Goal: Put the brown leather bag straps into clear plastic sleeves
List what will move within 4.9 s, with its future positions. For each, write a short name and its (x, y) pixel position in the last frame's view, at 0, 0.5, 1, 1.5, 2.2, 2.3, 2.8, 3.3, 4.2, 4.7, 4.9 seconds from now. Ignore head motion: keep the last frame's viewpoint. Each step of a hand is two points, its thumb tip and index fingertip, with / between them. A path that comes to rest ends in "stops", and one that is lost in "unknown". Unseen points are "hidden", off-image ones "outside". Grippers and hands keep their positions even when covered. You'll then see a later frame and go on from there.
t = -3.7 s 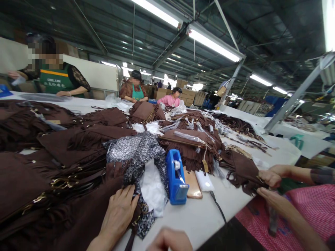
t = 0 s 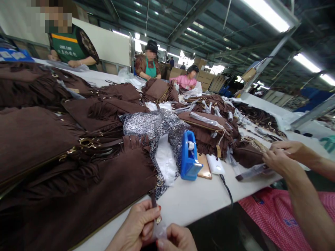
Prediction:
brown leather bag strap: (155, 208) (156, 210) (155, 210) (156, 207) (157, 210) (156, 210) (158, 212) (168, 218) (169, 219) (170, 220) (170, 221)
clear plastic sleeve: hidden (170, 223) (168, 226) (172, 226) (168, 220) (167, 220) (164, 225) (184, 228) (184, 213) (192, 220) (194, 217)
left hand: (163, 205)/(156, 216) (162, 202)/(158, 214) (162, 203)/(155, 214) (165, 206)/(162, 214) (162, 197)/(160, 211) (161, 196)/(160, 211) (164, 199)/(162, 213) (163, 216)/(168, 213) (171, 218)/(170, 225) stops

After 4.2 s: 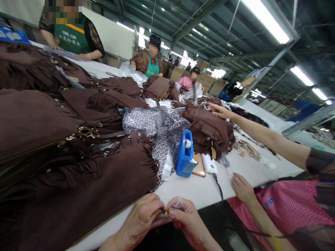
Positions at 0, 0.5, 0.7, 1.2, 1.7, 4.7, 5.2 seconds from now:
brown leather bag strap: (163, 209) (164, 211) (164, 212) (164, 212) (161, 214) (155, 211) (160, 212)
clear plastic sleeve: (178, 205) (185, 212) (187, 209) (185, 210) (182, 213) (165, 246) (164, 242)
left hand: (164, 210)/(163, 217) (163, 208)/(163, 216) (164, 208)/(164, 215) (163, 209)/(164, 215) (165, 212)/(163, 216) (162, 207)/(158, 205) (168, 206)/(162, 212)
right hand: (170, 210)/(169, 212) (180, 217)/(180, 224) (176, 216)/(180, 220) (175, 209)/(170, 212) (172, 216)/(167, 214) (169, 247)/(162, 241) (165, 239)/(159, 239)

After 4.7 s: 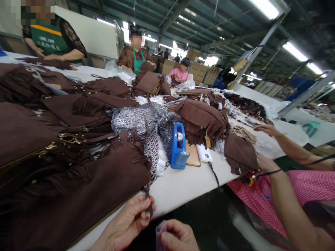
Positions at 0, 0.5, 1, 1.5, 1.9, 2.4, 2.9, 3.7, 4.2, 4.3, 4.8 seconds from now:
brown leather bag strap: (149, 206) (153, 206) (154, 213) (155, 206) (153, 208) (150, 206) (149, 206) (151, 210) (152, 203) stops
clear plastic sleeve: (161, 236) (159, 233) (158, 232) (160, 225) (156, 215) (153, 213) (151, 213) (151, 215) (153, 209) (153, 208) (152, 206)
left hand: (154, 201)/(152, 200) (160, 199)/(156, 206) (160, 200)/(157, 206) (142, 200)/(146, 194) (141, 199)/(147, 198) (145, 199)/(153, 202) (142, 193)/(150, 192) (141, 191)/(149, 194) (142, 186)/(148, 190) (142, 185)/(147, 189) (143, 184)/(146, 187)
right hand: (163, 236)/(158, 232) (159, 230)/(155, 231) (157, 218)/(156, 226) (154, 204)/(158, 211) (147, 195)/(152, 201) (145, 186)/(149, 193) (147, 184)/(151, 189) (153, 189)/(153, 192) (154, 185)/(153, 188) stops

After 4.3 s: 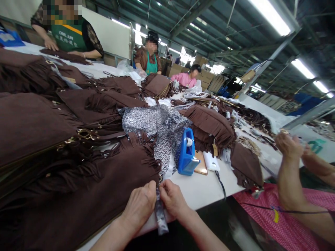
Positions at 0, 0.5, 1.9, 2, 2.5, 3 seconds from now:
brown leather bag strap: (159, 208) (159, 208) (158, 216) (155, 228) (148, 214) (152, 213)
clear plastic sleeve: (160, 214) (160, 212) (159, 222) (156, 234) (148, 215) (154, 215)
left hand: (151, 189)/(154, 193) (151, 187)/(154, 191) (154, 204)/(153, 213) (159, 207)/(156, 214) (156, 208)/(155, 212) (153, 211)/(155, 210)
right hand: (162, 188)/(160, 191) (161, 190)/(160, 191) (156, 196)/(158, 195) (155, 202)/(157, 200) (149, 200)/(155, 206) (155, 197)/(159, 201)

